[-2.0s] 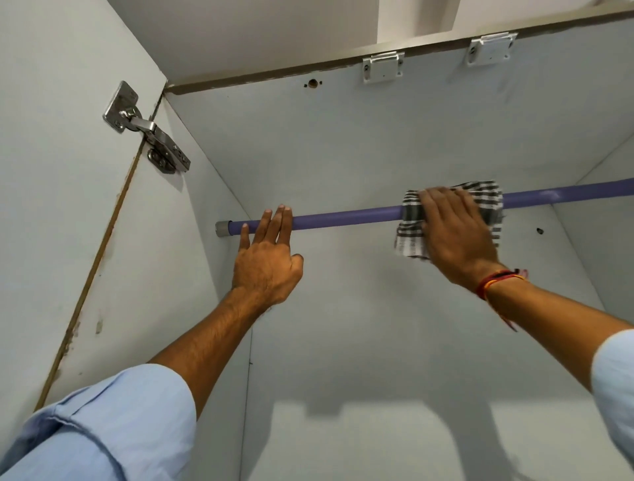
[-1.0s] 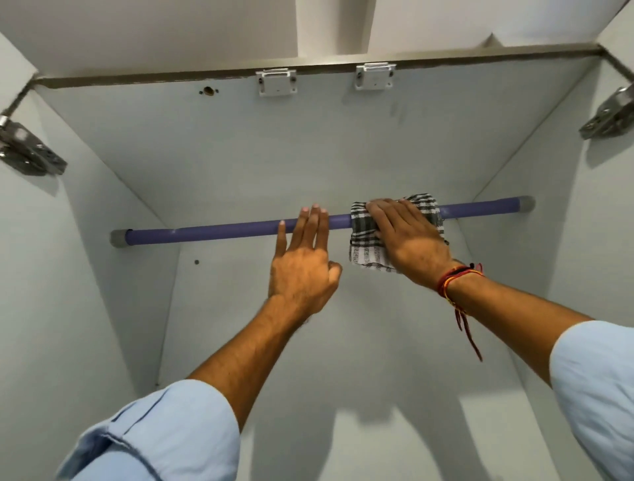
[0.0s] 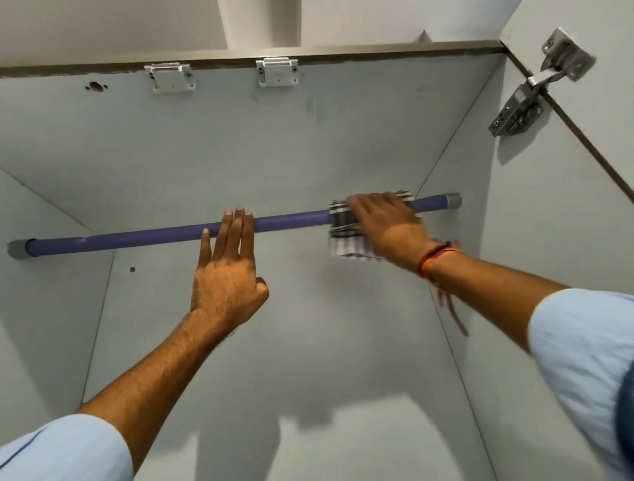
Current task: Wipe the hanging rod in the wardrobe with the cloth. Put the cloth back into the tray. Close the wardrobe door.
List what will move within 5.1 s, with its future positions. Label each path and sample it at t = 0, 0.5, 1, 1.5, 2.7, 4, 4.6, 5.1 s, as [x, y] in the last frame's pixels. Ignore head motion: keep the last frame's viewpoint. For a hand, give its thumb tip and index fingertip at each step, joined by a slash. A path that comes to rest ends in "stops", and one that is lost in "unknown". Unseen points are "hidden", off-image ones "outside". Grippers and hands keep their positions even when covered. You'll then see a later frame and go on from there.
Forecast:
black and white checked cloth: [371, 226] [445, 236] outside hidden hidden hidden hidden hidden
brown wardrobe door with keyhole: [589, 79] [589, 79] [589, 79] [589, 79] [589, 79] outside outside outside
left hand: [255, 277]/[242, 213] [292, 273]/[264, 213] outside unknown
right hand: [367, 227]/[353, 202] [439, 243]/[428, 206] outside unknown

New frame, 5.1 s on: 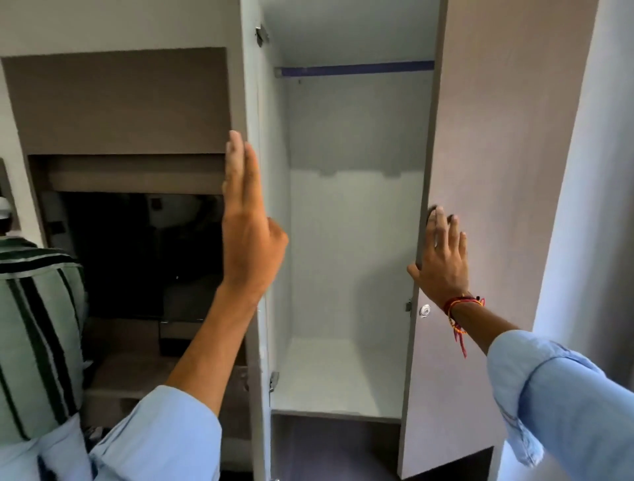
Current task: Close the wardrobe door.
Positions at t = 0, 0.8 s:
brown wardrobe door with keyhole: [490, 233] [464, 230]
plain brown wardrobe door: [253, 243] [341, 217]
left hand: [250, 217]/[241, 148] [395, 231]/[392, 192]
right hand: [412, 273]/[435, 219] [416, 245]/[416, 206]

